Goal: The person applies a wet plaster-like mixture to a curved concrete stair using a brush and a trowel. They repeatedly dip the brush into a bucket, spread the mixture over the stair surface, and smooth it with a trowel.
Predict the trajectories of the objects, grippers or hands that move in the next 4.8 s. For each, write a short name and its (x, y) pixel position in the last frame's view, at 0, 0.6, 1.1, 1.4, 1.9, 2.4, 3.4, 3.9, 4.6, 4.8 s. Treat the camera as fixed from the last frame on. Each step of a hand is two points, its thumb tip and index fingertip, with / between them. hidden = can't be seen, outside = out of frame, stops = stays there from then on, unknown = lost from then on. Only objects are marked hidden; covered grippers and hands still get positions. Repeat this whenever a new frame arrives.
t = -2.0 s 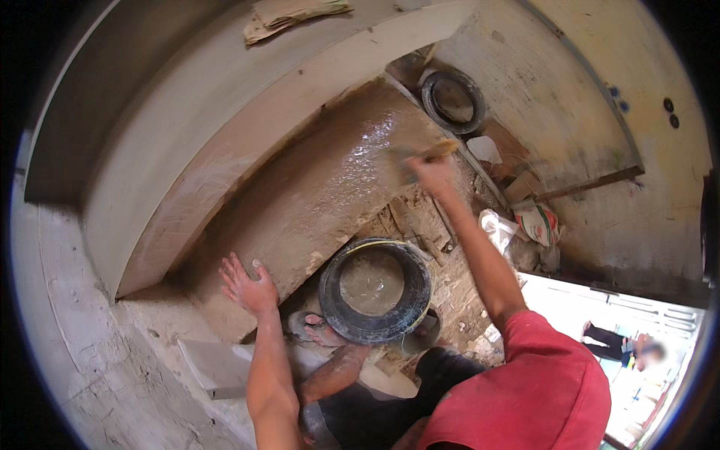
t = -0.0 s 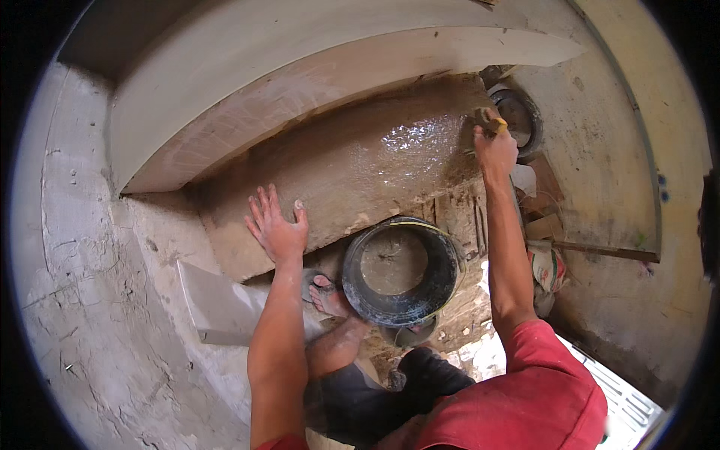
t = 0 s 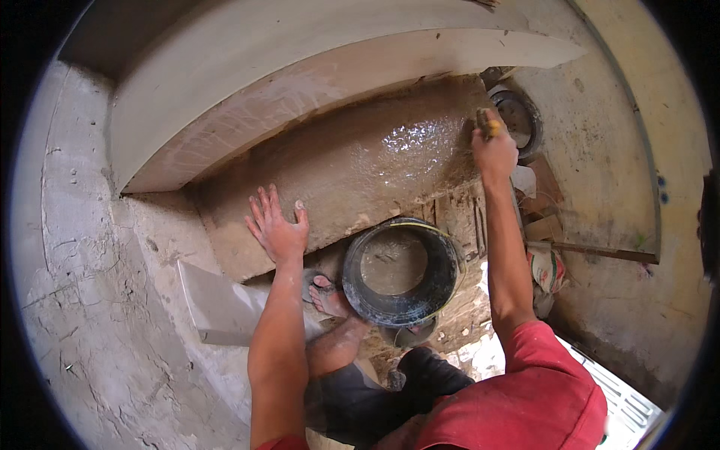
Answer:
wide brush with yellow handle: (487, 124) (466, 105) (405, 262) (401, 263) (211, 215) (230, 191) (208, 192) (238, 181) (432, 133) (438, 230)
left hand: (297, 207)/(271, 186) (296, 204)/(269, 183) (297, 202)/(269, 181) (299, 199)/(272, 181) (308, 204)/(285, 186) (308, 200)/(290, 187) (302, 202)/(284, 187) stops
right hand: (468, 131)/(477, 119) (451, 105)/(460, 97) (403, 278)/(401, 251) (403, 266)/(404, 250) (209, 211)/(206, 196) (219, 203)/(219, 184) (205, 191)/(208, 175) (220, 183)/(228, 168) (435, 129)/(443, 120) (438, 234)/(443, 223)

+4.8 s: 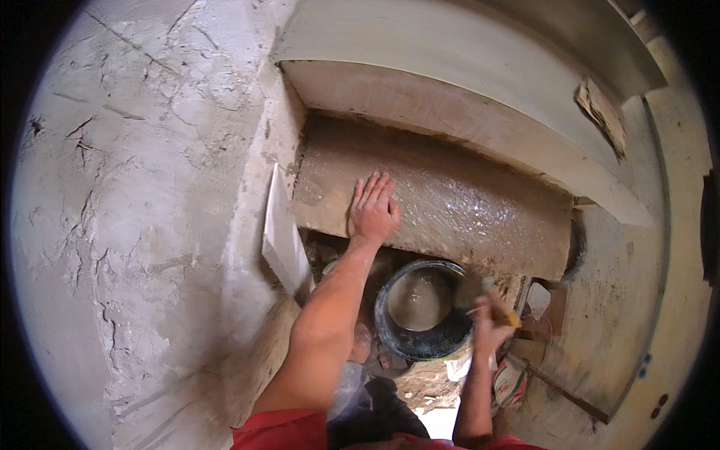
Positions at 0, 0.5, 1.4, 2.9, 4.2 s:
wide brush with yellow handle: (481, 297) (434, 300) (354, 177) (388, 204) (427, 302)
white rectangular tile: (286, 236) (286, 236) (298, 237) (315, 345) (308, 345)
left hand: (390, 200)/(391, 181) (393, 194)/(391, 180) (313, 298)/(301, 299) (308, 382)/(306, 382) (300, 351)/(303, 350)
right hand: (481, 300)/(488, 294) (431, 309)/(438, 297) (358, 180)/(361, 167) (392, 199)/(396, 184) (432, 304)/(433, 295)

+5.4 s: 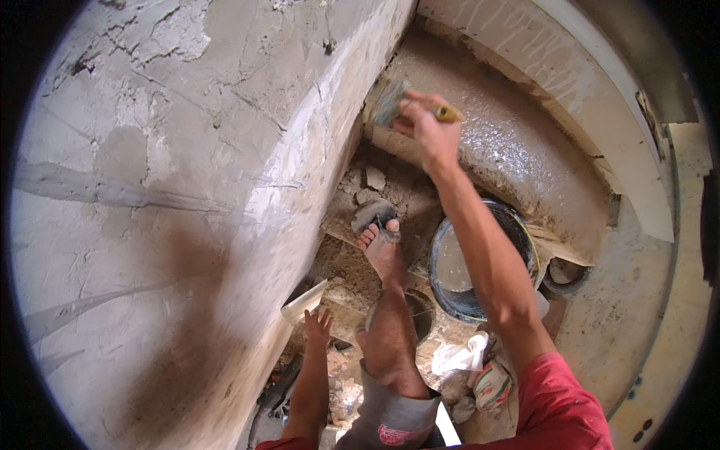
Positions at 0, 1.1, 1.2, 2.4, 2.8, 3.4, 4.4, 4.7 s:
wide brush with yellow handle: (403, 107) (476, 240) (488, 217) (472, 260) (497, 151) (428, 50) (504, 151) (588, 252)
left hand: (305, 309)/(310, 310) (328, 291)/(327, 286) (331, 277)/(329, 270) (410, 142)/(402, 114) (401, 137)/(398, 131) (404, 136)/(401, 142) (394, 143)/(390, 139) (388, 134)/(384, 129)
right hand: (409, 100)/(409, 92) (482, 245)/(482, 236) (501, 219)/(502, 209) (469, 267)/(472, 260) (500, 156)/(502, 147) (440, 49)/(441, 46) (505, 149)/(506, 149) (592, 249)/(591, 249)

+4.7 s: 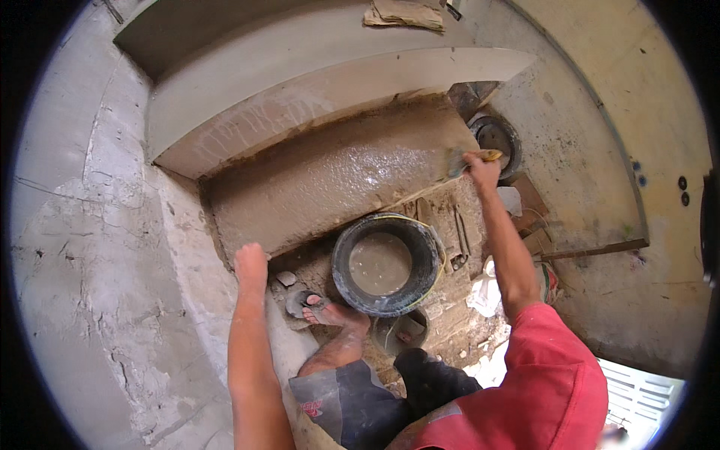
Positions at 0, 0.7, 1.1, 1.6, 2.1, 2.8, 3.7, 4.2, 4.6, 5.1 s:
wide brush with yellow handle: (467, 161) (378, 268) (367, 261) (401, 180) (420, 212) (406, 181) (375, 274) (407, 164) (381, 147) (384, 256)
left hand: (261, 255)/(256, 255) (263, 257)/(254, 253) (265, 254)/(256, 251) (261, 251)/(260, 251) (262, 252)/(256, 250) (333, 192)/(317, 171) (324, 198)/(313, 176) (327, 199)/(313, 176) stops
right hand: (466, 156)/(468, 154) (383, 279)/(380, 267) (367, 264)/(367, 257) (393, 179)/(395, 172) (422, 215)/(424, 208) (415, 186)/(413, 178) (377, 281)/(377, 272) (403, 162)/(402, 154) (382, 151)/(383, 149) (383, 262)/(383, 250)

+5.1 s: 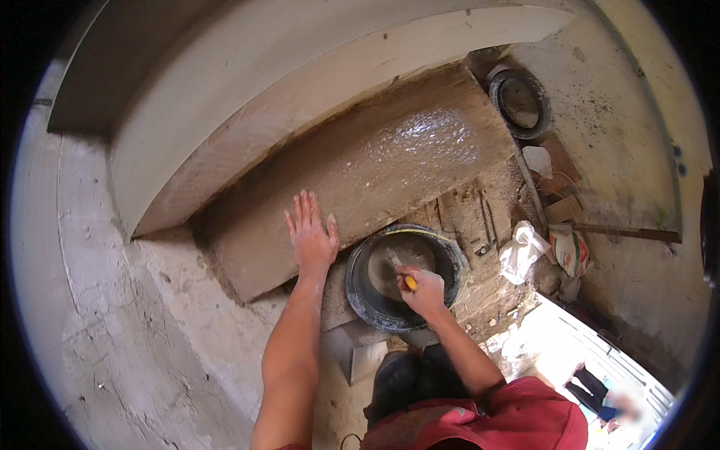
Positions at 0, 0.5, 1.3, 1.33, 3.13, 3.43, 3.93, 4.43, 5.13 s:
wide brush with yellow handle: (401, 271) (392, 249) (281, 193) (283, 194) (260, 216) (304, 187) (297, 205) (363, 156) (473, 91)
right hand: (399, 279)/(399, 265) (391, 250)/(390, 238) (281, 187)/(283, 181) (281, 188)/(283, 181) (265, 229)/(259, 217) (309, 190)/(299, 178) (308, 210)/(298, 198) (372, 157)/(363, 146) (476, 109)/(473, 102)

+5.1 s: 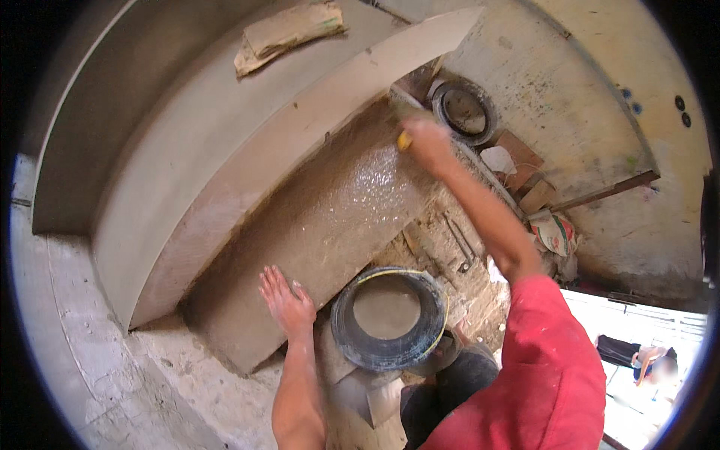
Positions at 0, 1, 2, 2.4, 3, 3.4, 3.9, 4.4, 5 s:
wide brush with yellow handle: (405, 121) (393, 235) (378, 326) (394, 206) (413, 117) (486, 215) (378, 318) (456, 163) (386, 174)
right hand: (412, 138)/(408, 132) (395, 241)/(391, 225) (380, 339)/(372, 332) (391, 206)/(390, 196) (419, 113)/(419, 108) (488, 218)/(491, 208) (381, 323)/(375, 314) (438, 173)/(440, 159) (377, 179)/(377, 169)

